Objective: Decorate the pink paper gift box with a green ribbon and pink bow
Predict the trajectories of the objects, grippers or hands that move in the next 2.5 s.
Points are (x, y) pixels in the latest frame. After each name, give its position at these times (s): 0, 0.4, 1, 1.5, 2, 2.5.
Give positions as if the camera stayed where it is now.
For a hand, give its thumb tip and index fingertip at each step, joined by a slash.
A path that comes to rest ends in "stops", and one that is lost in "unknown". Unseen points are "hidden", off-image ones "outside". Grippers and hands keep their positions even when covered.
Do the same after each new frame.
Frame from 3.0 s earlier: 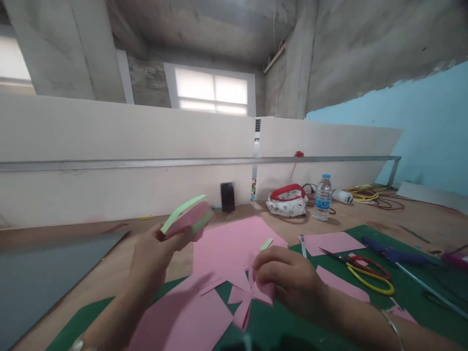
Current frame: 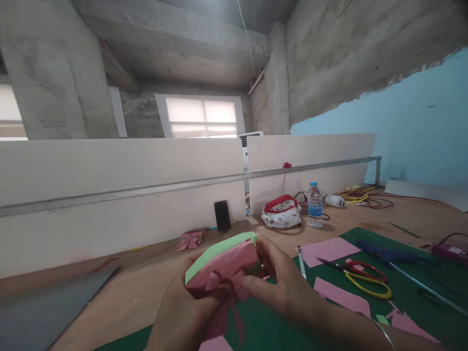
right hand: (244, 282)/(236, 252) (242, 297)/(236, 255) (241, 303)/(235, 259) (245, 279)/(241, 252) (242, 281)/(242, 261) (241, 263)/(245, 270)

